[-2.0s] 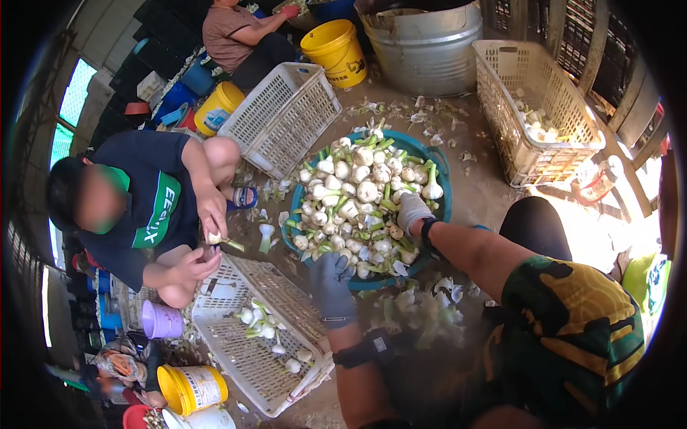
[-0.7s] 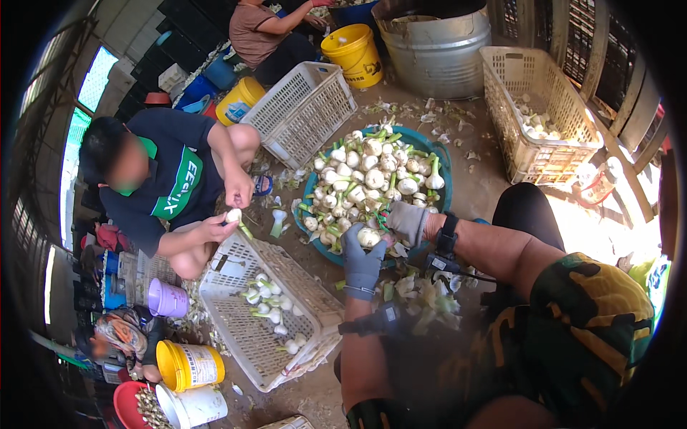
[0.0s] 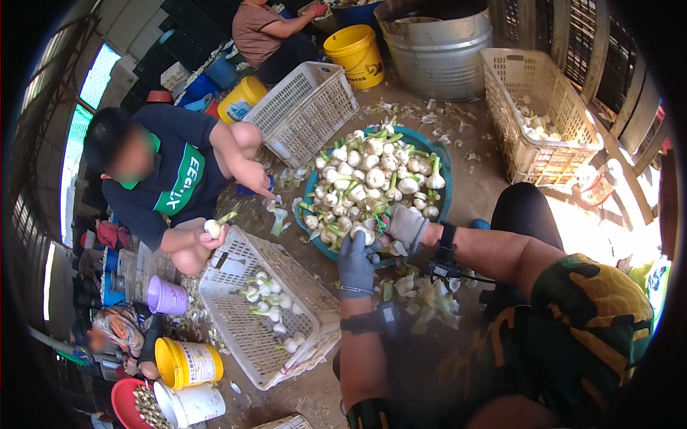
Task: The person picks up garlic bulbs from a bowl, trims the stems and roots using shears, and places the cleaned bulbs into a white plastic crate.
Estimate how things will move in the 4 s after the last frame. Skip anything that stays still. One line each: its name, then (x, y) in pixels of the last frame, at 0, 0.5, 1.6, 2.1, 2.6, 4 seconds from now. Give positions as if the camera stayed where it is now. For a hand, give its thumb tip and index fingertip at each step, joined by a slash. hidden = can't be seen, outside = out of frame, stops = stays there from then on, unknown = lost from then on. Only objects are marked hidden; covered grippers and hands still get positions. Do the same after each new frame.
green-handled shears: (381, 225) (383, 229) (387, 230) (402, 239) (382, 238) (387, 199)
garlic bulb with green stem: (363, 235) (361, 236) (366, 239) (373, 245) (369, 247) (364, 254)
left hand: (359, 229)/(364, 225) (350, 229)/(362, 230) (349, 228)/(355, 229) (362, 234)/(371, 231) (362, 233)/(362, 226) (353, 241)/(356, 241)
right hand: (387, 237)/(388, 231) (391, 243)/(394, 233) (385, 245)/(392, 234) (406, 242)/(409, 235) (380, 232)/(377, 228) (385, 221)/(384, 215)

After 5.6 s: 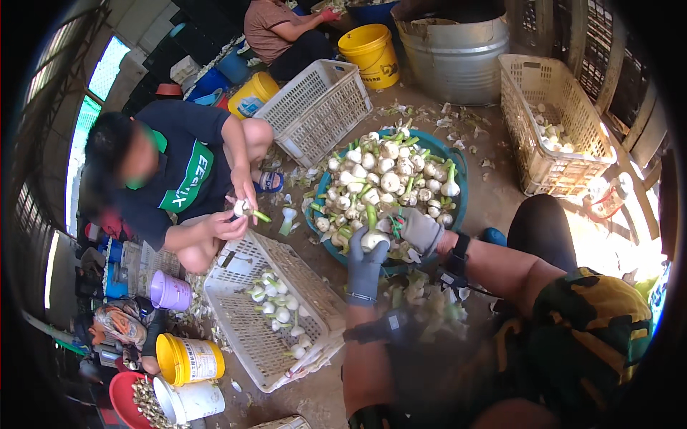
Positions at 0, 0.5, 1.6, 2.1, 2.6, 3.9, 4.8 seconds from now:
green-handled shears: (395, 226) (390, 229) (403, 225) (393, 260) (405, 275) (392, 232) (402, 237)
large garlic bulb with green stem: (375, 241) (376, 250) (373, 250) (361, 250) (321, 261) hidden hidden
long-necked garlic bulb: (450, 187) (450, 187) (450, 187) (450, 187) (450, 187) (375, 241) (376, 256)
left hand: (382, 238)/(370, 228) (390, 250)/(362, 231) (357, 244)/(363, 233) (371, 247)/(359, 241) (308, 263)/(311, 252) (386, 242)/(368, 228) (359, 245)/(367, 234)
right hand: (387, 230)/(382, 219) (397, 245)/(401, 237) (410, 238)/(415, 232) (395, 260)/(383, 252) (406, 265)/(405, 260) (393, 240)/(397, 232) (405, 246)/(410, 241)

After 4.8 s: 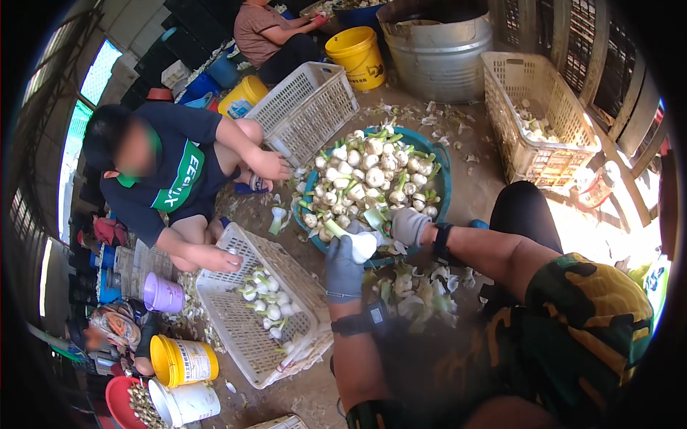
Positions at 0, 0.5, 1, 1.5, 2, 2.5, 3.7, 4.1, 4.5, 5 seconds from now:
green-handled shears: (388, 228) (366, 250) (388, 285) (388, 226) (382, 223) (382, 227) (386, 232) (388, 239) (383, 248) (387, 242)
long-necked garlic bulb: (362, 246) (340, 243) (266, 267) hidden hidden hidden hidden hidden hidden hidden
left hand: (345, 234)/(353, 224) (347, 236)/(338, 230) (260, 261)/(270, 248) (354, 227)/(350, 224) (376, 231)/(372, 223) (382, 236)/(363, 226) (347, 233)/(346, 234) (372, 237)/(359, 222) (350, 230)/(351, 228) (353, 235)/(354, 231)
right hand: (391, 237)/(396, 233) (371, 244)/(360, 231) (393, 272)/(387, 267) (385, 223)/(390, 213) (388, 239)/(391, 230) (393, 242)/(389, 230) (390, 242)/(390, 237) (391, 242)/(398, 241) (382, 254)/(381, 244) (392, 245)/(391, 241)

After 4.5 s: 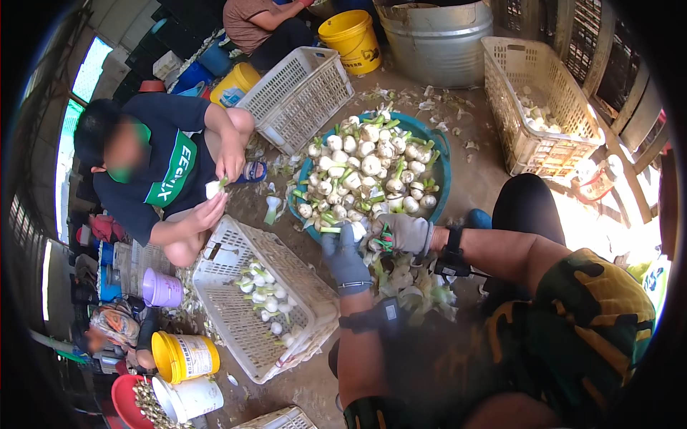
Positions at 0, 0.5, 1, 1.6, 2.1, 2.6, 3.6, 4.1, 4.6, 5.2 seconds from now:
green-handled shears: (380, 240) (385, 234) (372, 241) (386, 236) (414, 201) (408, 205) (395, 212) (397, 212) (405, 214) (389, 244)
small garlic bulb with green stem: (356, 231) (359, 232) (361, 230) (376, 234) (538, 74) hidden hidden hidden hidden hidden
large garlic bulb with green stem: hidden hidden hidden hidden hidden hidden (381, 229) (371, 222) (383, 231) (351, 237)
left hand: (346, 223)/(347, 220) (349, 227)/(350, 223) (347, 223)/(350, 224) (368, 226)/(368, 223) (351, 216)/(353, 212) (354, 217)/(353, 214) (387, 225)/(371, 216) (359, 219)/(356, 216) (370, 221)/(374, 215) (357, 230)/(346, 222)
right hand: (380, 247)/(378, 236) (390, 237)/(389, 232) (374, 231)/(373, 223) (378, 241)/(369, 232) (406, 201)/(409, 198) (406, 207)/(408, 205) (418, 224)/(415, 217) (394, 219)/(399, 212) (410, 219)/(416, 215) (390, 243)/(382, 230)

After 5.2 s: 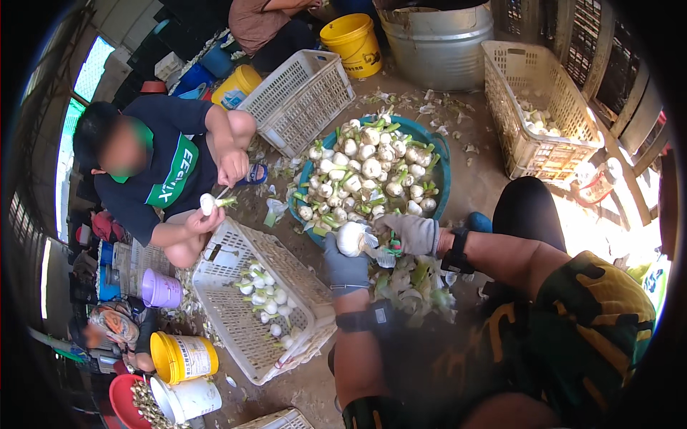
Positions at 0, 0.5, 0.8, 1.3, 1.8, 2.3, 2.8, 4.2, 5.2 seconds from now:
green-handled shears: (390, 247) (405, 250) (385, 239) (399, 236) (373, 258) hidden hidden (392, 221) hidden
large garlic bulb with green stem: (351, 239) (347, 238) (359, 244) (346, 236) (299, 242) hidden hidden hidden hidden
left hand: (358, 232)/(347, 224) (338, 227)/(346, 219) (371, 241)/(355, 227) (323, 230)/(335, 221) (281, 245)/(291, 230) (298, 232)/(305, 226) (339, 219)/(342, 217) (367, 225)/(366, 216) (349, 225)/(352, 215)
right hand: (390, 245)/(382, 232) (408, 244)/(398, 239) (386, 236)/(381, 229) (403, 239)/(396, 233) (388, 256)/(388, 251) (411, 214)/(408, 208) (421, 212)/(423, 208) (394, 226)/(399, 220) (413, 265)/(408, 257)

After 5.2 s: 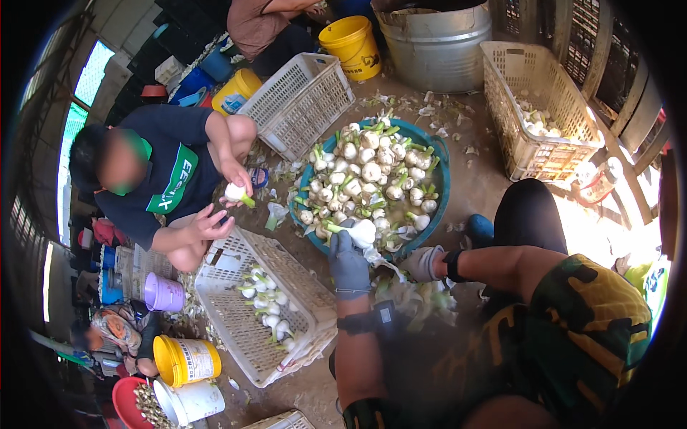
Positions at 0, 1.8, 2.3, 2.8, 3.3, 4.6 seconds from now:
green-handled shears: hidden (384, 222) (384, 221) (391, 223) (381, 239) (376, 253)
garlic bulb with short stem: (421, 222) (368, 232) (368, 233) (364, 223) (357, 238) (258, 268)
left hand: (347, 231)/(350, 222) (378, 232)/(362, 216) (380, 236)/(363, 218) (362, 226)/(366, 219) (357, 229)/(359, 222) (244, 283)/(256, 260)
right hand: (412, 269)/(407, 261) (387, 232)/(385, 224) (392, 242)/(399, 227) (384, 236)/(386, 225) (390, 248)/(393, 236) (384, 248)/(380, 243)

